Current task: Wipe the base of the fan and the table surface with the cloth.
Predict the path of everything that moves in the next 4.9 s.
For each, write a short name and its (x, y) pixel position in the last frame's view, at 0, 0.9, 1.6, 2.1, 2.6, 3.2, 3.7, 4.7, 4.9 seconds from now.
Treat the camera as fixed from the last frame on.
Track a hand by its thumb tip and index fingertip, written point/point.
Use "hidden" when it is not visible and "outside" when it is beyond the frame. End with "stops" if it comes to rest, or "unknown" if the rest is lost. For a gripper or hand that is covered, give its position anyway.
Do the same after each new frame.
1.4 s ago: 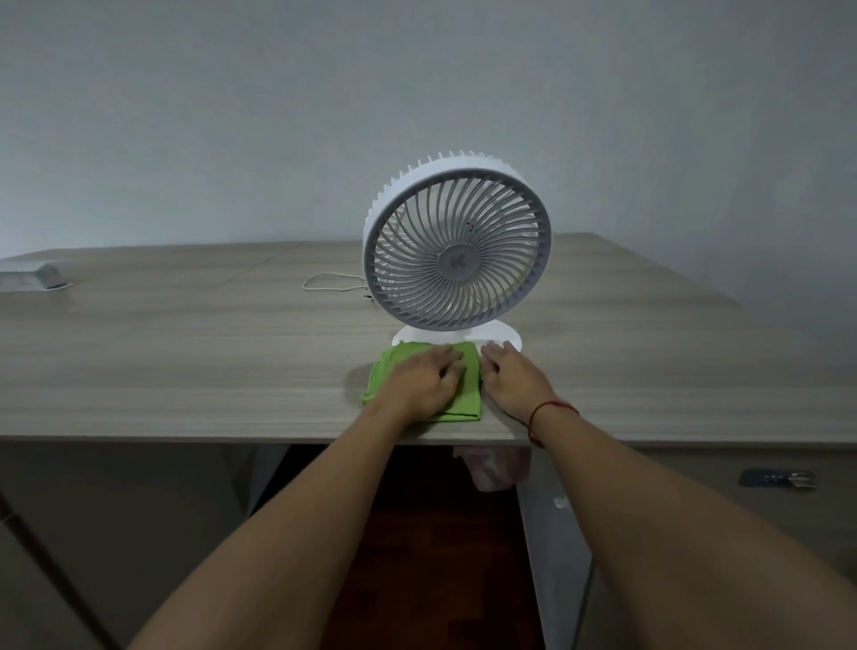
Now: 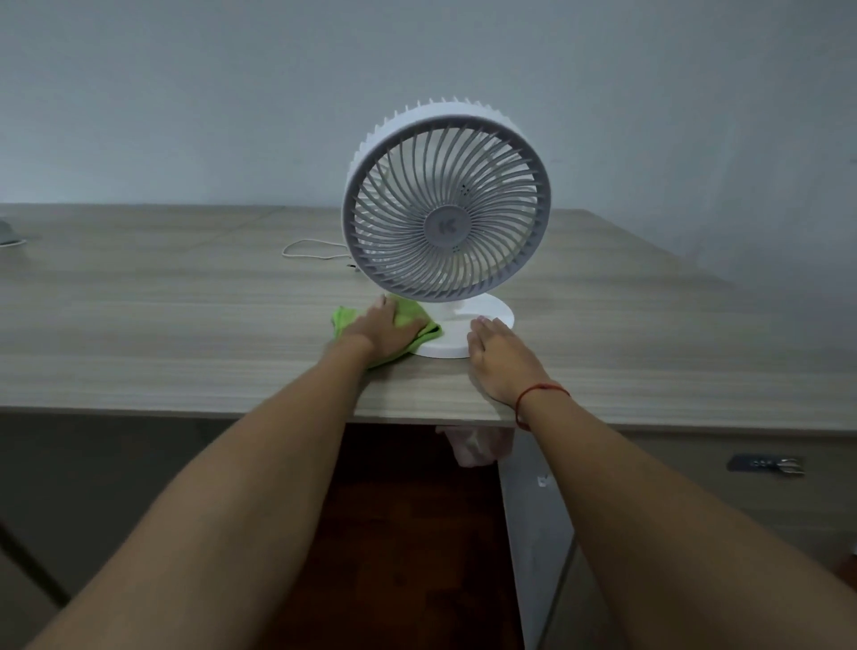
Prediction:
green cleaning cloth: (388, 330) (372, 333) (435, 338) (397, 335) (428, 343) (418, 341) (431, 351) (435, 359) (424, 368)
left hand: (426, 320)/(391, 301) (393, 313)/(384, 299) (472, 329)/(467, 313) (430, 317)/(420, 309) (466, 338)/(463, 320) (455, 332)/(452, 318) (394, 328)/(365, 338) (410, 325)/(375, 322) (400, 337)/(378, 333)
right hand: (476, 337)/(475, 337) (475, 336)/(479, 330) (496, 338)/(491, 321) (487, 338)/(488, 326) (497, 345)/(489, 322) (494, 343)/(490, 323) (482, 316)/(484, 343) (438, 337)/(469, 342) (447, 359)/(454, 355)

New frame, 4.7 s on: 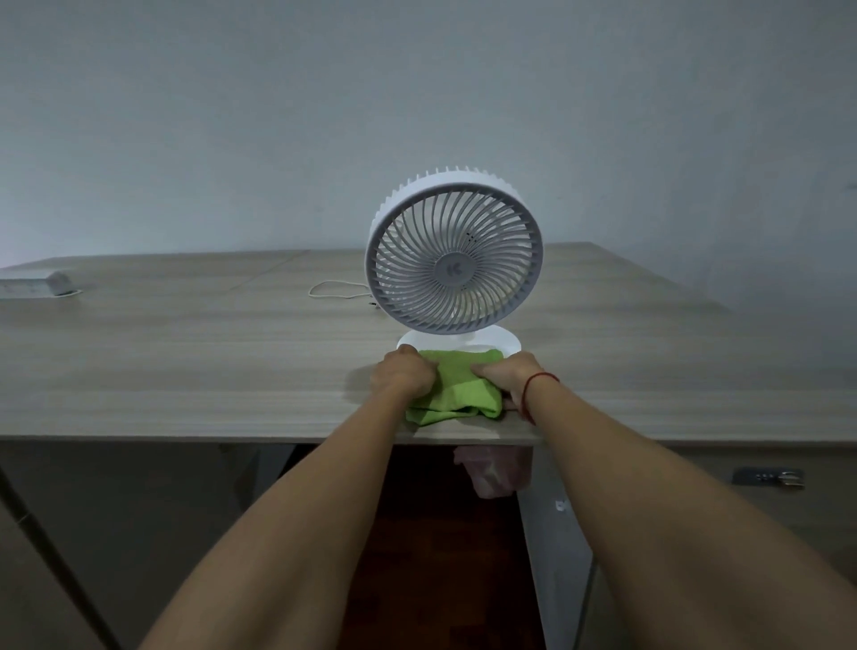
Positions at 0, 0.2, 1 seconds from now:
green cleaning cloth: (455, 385) (446, 393) (304, 382)
left hand: (432, 355)/(400, 353) (423, 365)/(403, 363) (283, 363)/(258, 352)
right hand: (458, 365)/(486, 368) (466, 384)/(472, 380) (334, 359)/(344, 343)

